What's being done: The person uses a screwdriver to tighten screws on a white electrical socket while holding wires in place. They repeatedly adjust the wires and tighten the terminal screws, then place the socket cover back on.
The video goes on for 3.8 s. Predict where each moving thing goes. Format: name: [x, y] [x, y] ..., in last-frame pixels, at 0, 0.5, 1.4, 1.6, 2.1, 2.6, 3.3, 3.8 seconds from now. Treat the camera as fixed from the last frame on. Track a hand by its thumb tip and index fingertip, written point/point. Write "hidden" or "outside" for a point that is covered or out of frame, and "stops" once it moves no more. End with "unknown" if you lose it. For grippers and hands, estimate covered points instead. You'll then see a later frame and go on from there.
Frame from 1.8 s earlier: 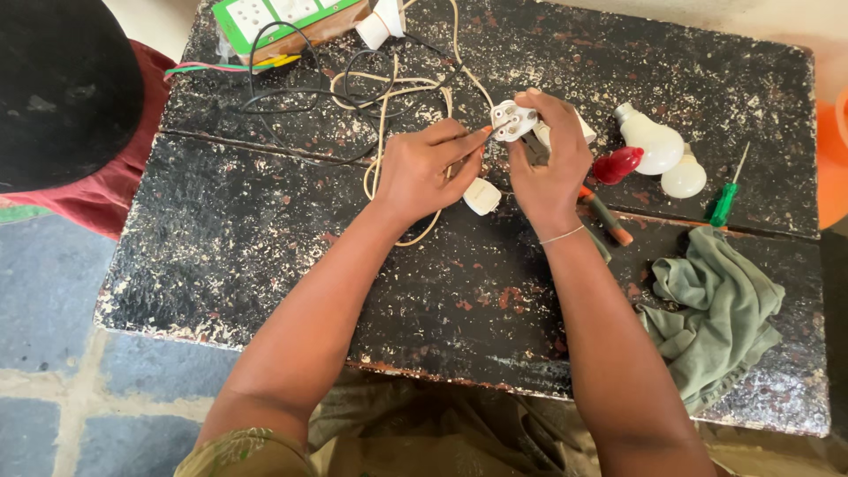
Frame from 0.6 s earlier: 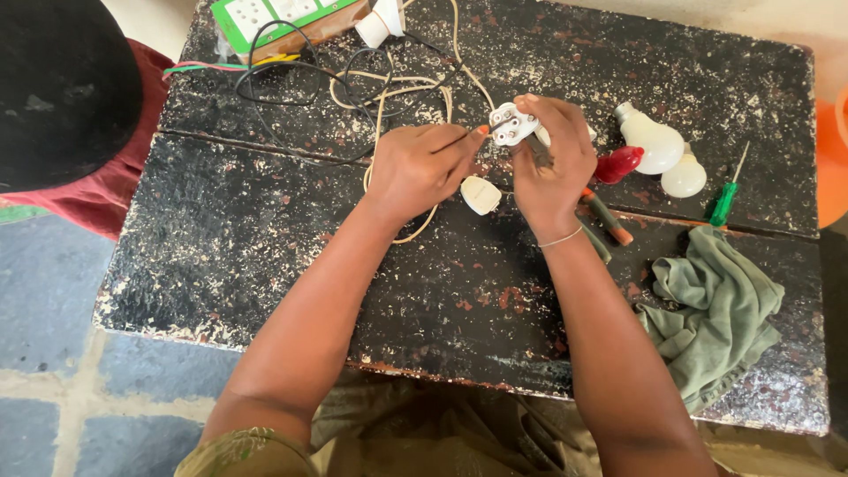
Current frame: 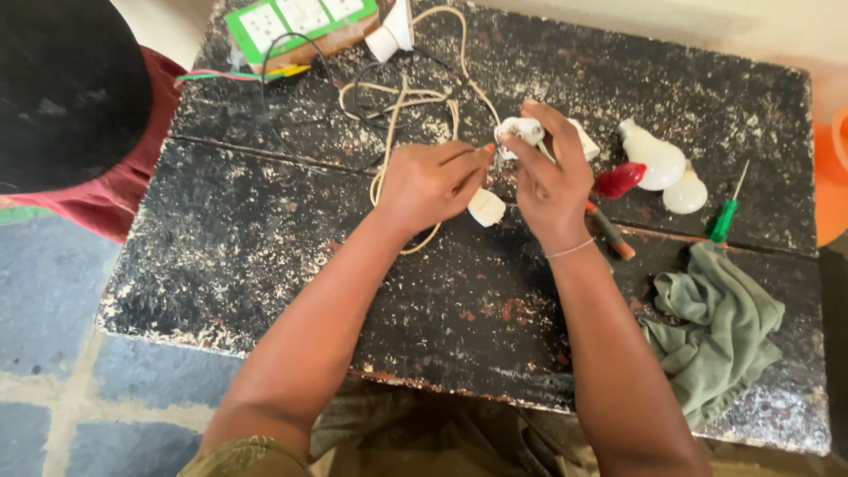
beige wire: [404, 103] [412, 94] [421, 101] [435, 105] [426, 103] stops
left hand: [489, 162]/[485, 160] [421, 111]/[421, 100] [400, 80]/[407, 49] [435, 102]/[451, 67] [473, 133]/[482, 128] [479, 146]/[477, 137] [484, 145]/[481, 139] [486, 148]/[488, 148]
right hand: [528, 154]/[505, 133] [519, 143]/[493, 139] [528, 146]/[505, 134] [525, 149]/[508, 135] [517, 138]/[515, 131] [515, 138]/[515, 128] [512, 142]/[512, 128] [507, 142]/[512, 133]

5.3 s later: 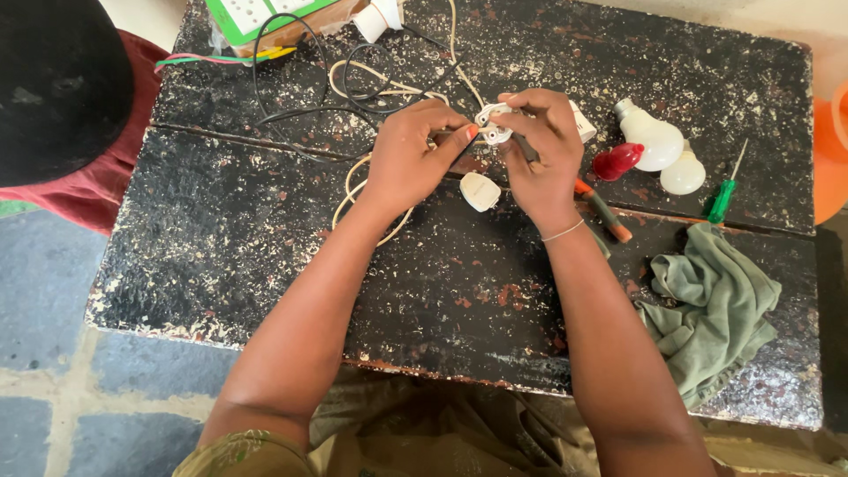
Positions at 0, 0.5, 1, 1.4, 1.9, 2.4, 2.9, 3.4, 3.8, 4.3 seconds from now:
left hand: [468, 133]/[470, 128] [465, 135]/[469, 126] [468, 131]/[472, 121] [477, 135]/[473, 128] [474, 127]/[469, 121] [461, 109]/[456, 108] [450, 112]/[458, 94] [453, 118]/[468, 100] [463, 119]/[476, 102] [471, 132]/[479, 118]
right hand: [504, 137]/[494, 118] [501, 132]/[498, 112] [502, 133]/[497, 114] [500, 133]/[497, 112] [500, 133]/[500, 109] [496, 134]/[519, 87] [496, 130]/[516, 87] [496, 132]/[518, 90] stops

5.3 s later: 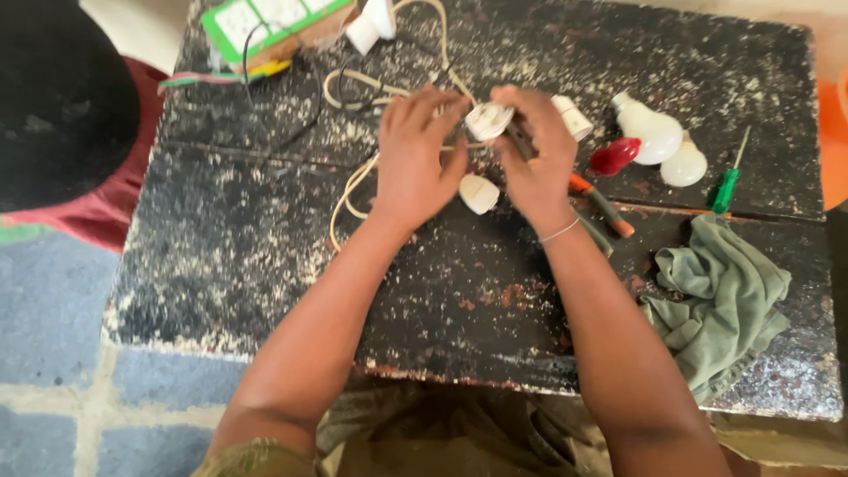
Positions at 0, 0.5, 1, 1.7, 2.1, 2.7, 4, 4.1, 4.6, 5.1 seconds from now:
white electrical plug body: [488, 121] [466, 119] [455, 121] [446, 133] [447, 126] [454, 129] [448, 126] [447, 128] [449, 134] [447, 135]
green-handled screwdriver: [731, 174] [731, 174] [757, 144] [789, 109] [555, 112] [545, 119] [530, 114] stops
left hand: [460, 142]/[464, 99] [461, 130]/[463, 91] [444, 116]/[454, 87] [423, 127]/[455, 101] [423, 110]/[456, 107] [441, 122]/[460, 100] [435, 113]/[460, 102] [430, 110]/[457, 111] [437, 112]/[458, 133] [436, 110]/[453, 143]
right hand: [490, 134]/[504, 91] [465, 141]/[481, 91] [729, 130]/[749, 120] [788, 129]/[790, 123] [607, 106]/[600, 100] [584, 107]/[620, 74] [560, 114]/[601, 70] [559, 111]/[595, 71] [566, 102]/[584, 79] [560, 107]/[580, 75]

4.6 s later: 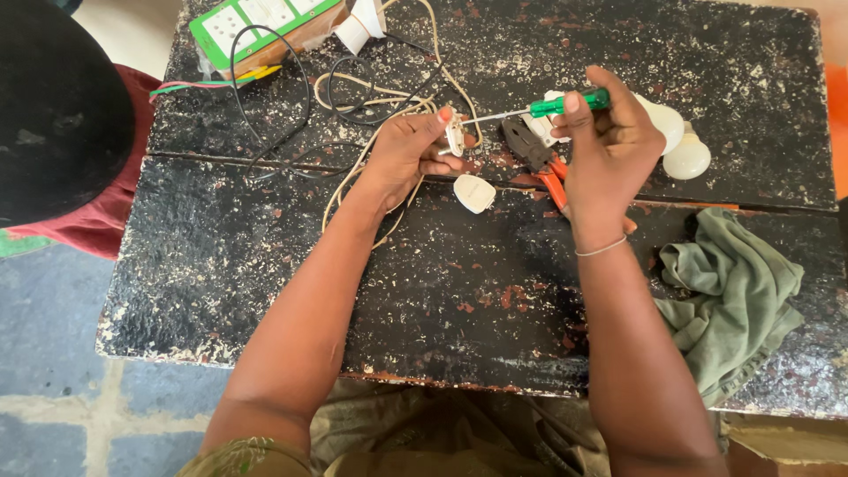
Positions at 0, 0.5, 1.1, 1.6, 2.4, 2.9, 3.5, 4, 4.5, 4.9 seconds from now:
right hand: [570, 94]/[588, 72] [564, 100]/[584, 67] [567, 97]/[588, 58] [566, 96]/[592, 63] [575, 95]/[601, 64] [575, 98]/[599, 58] [574, 101]/[581, 86] [570, 104]/[616, 69] [584, 94]/[605, 70] [584, 97]/[603, 75]

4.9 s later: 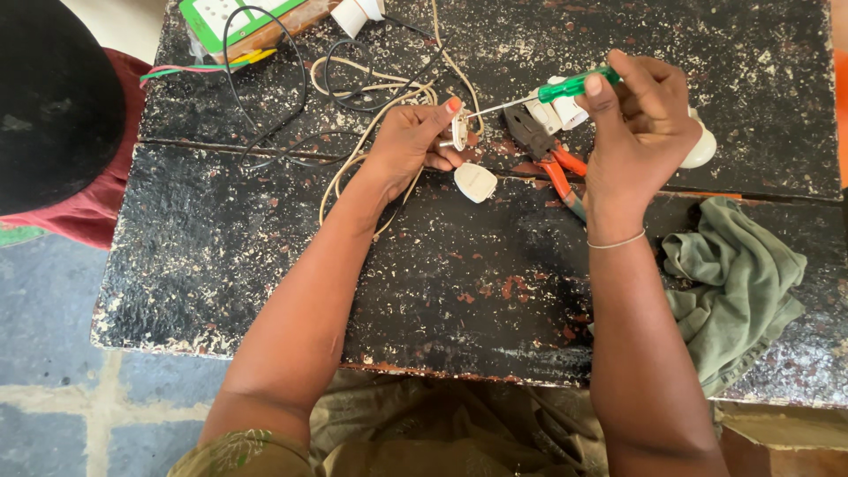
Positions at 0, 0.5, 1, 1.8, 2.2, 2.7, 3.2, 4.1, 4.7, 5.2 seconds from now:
left hand: [451, 101]/[466, 130] [451, 102]/[466, 130] [452, 104]/[465, 130] [450, 102]/[465, 127] [452, 105]/[467, 130] [452, 103]/[467, 130] [451, 103]/[465, 131] [451, 101]/[466, 133] [434, 91]/[462, 113] [436, 90]/[461, 119]

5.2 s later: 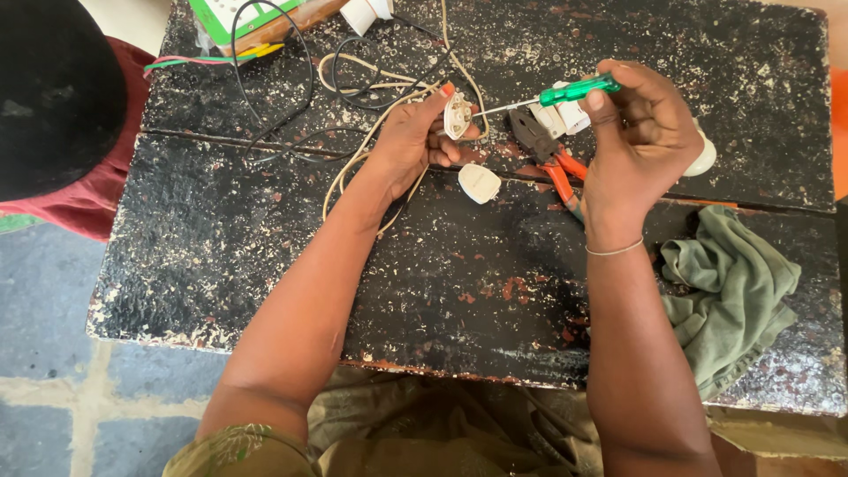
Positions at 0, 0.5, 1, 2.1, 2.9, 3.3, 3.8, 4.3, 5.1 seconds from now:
right hand: [590, 91]/[616, 68] [586, 94]/[623, 62] [580, 89]/[607, 64] [573, 95]/[600, 60] [578, 91]/[600, 75] [578, 89]/[603, 68] [581, 91]/[603, 76] [576, 92]/[601, 68] [577, 91]/[602, 62]

